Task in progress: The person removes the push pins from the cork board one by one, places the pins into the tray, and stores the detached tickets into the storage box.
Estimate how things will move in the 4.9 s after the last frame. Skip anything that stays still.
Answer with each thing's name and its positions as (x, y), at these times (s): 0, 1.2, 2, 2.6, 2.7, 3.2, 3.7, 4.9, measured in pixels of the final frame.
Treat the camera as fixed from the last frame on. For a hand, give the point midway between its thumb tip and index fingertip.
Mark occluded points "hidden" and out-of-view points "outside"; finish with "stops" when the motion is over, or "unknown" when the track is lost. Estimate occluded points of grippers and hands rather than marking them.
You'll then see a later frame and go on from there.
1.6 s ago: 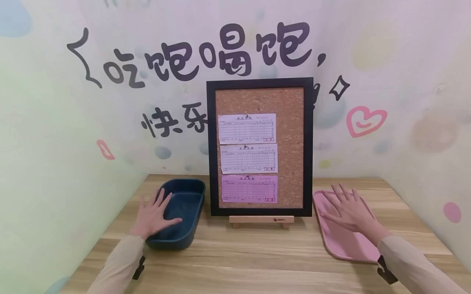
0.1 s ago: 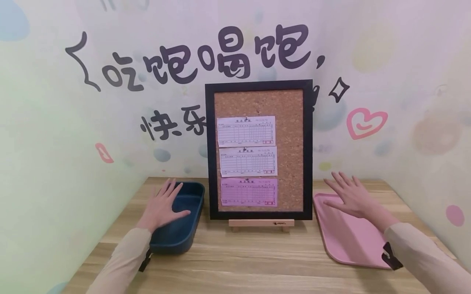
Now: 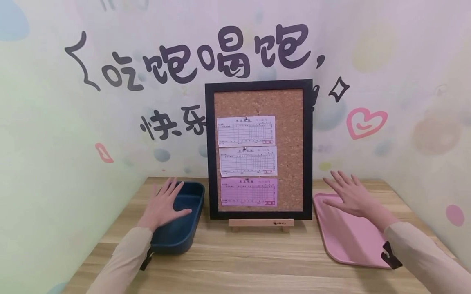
left hand: (186, 196) (209, 156) (212, 132) (212, 126) (213, 126) (214, 127) (216, 130) (217, 132)
right hand: (324, 190) (323, 171) (313, 151) (291, 134) (287, 132) (266, 123) (257, 123) (248, 119)

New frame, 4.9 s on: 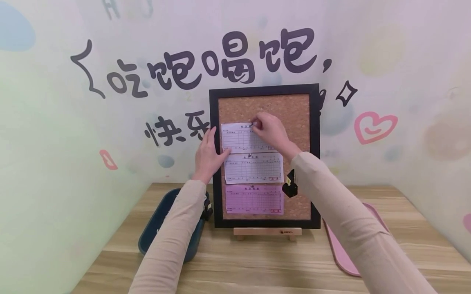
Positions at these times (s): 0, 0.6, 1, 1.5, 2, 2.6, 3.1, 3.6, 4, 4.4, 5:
small metal push pin: (252, 124) (251, 124) (251, 124) (251, 125) (252, 124) (255, 125) (261, 133) (265, 142) stops
right hand: (252, 124) (252, 124) (251, 124) (251, 125) (252, 125) (254, 128) (263, 135) (266, 143) stops

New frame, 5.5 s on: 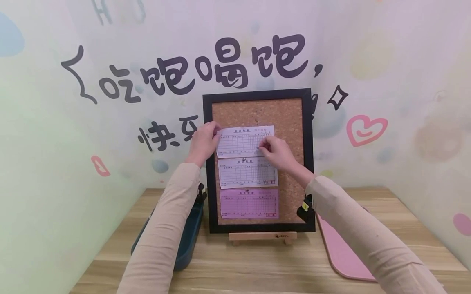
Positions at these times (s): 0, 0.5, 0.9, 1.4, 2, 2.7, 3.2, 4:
white paper ticket: (246, 141) (245, 142) (245, 143) (238, 146) (207, 162) (173, 193) (163, 207) (173, 224)
small metal push pin: (258, 147) (259, 148) (263, 153) (273, 160) (293, 177) (309, 196) (325, 208) (338, 236)
left hand: (219, 132) (218, 134) (216, 135) (207, 137) (176, 155) (143, 189) (135, 208) (151, 229)
right hand: (259, 149) (260, 150) (263, 155) (274, 162) (292, 180) (311, 197) (326, 210) (338, 236)

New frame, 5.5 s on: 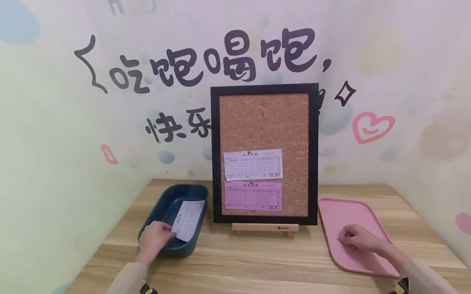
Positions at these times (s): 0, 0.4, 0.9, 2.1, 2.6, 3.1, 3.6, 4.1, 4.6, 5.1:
white paper ticket: (188, 220) (187, 221) (187, 208) stops
left hand: (173, 233) (172, 232) (180, 205) (220, 164) stops
right hand: (339, 241) (340, 238) (340, 214) (288, 168) (271, 162) (264, 158) (258, 156) (253, 153) stops

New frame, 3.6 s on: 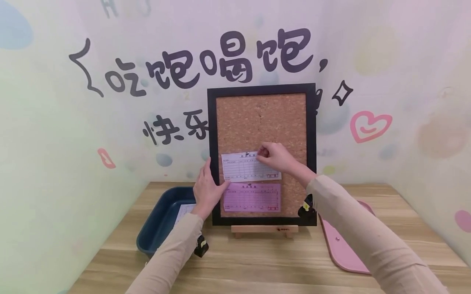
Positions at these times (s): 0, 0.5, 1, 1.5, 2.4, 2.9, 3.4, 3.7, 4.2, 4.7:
small metal push pin: (247, 154) (247, 154) (247, 154) (247, 153) (247, 154) (247, 154) (247, 153) (247, 155) (254, 167) (260, 170)
right hand: (256, 157) (251, 154) (248, 154) (248, 154) (247, 155) (247, 155) (246, 154) (246, 156) (252, 167) (259, 171)

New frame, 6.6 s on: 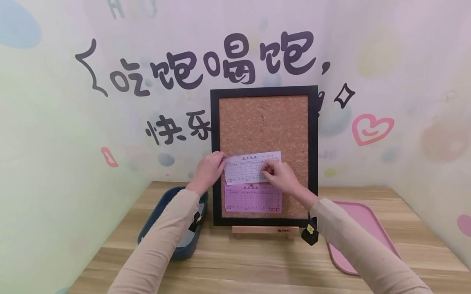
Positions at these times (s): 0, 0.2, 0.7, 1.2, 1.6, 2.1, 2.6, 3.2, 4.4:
white paper ticket: (253, 168) (253, 168) (253, 168) (249, 168) (234, 165) (207, 170) (184, 186) (178, 202) (186, 218)
small metal push pin: (261, 171) (262, 170) (263, 169) (267, 173) (277, 183) (296, 191) (311, 201) (323, 213) (341, 242)
left hand: (227, 160) (226, 161) (226, 161) (221, 163) (204, 167) (176, 174) (155, 190) (153, 211) (167, 223)
right hand: (261, 173) (261, 173) (263, 170) (267, 175) (277, 185) (296, 193) (311, 202) (323, 214) (339, 243)

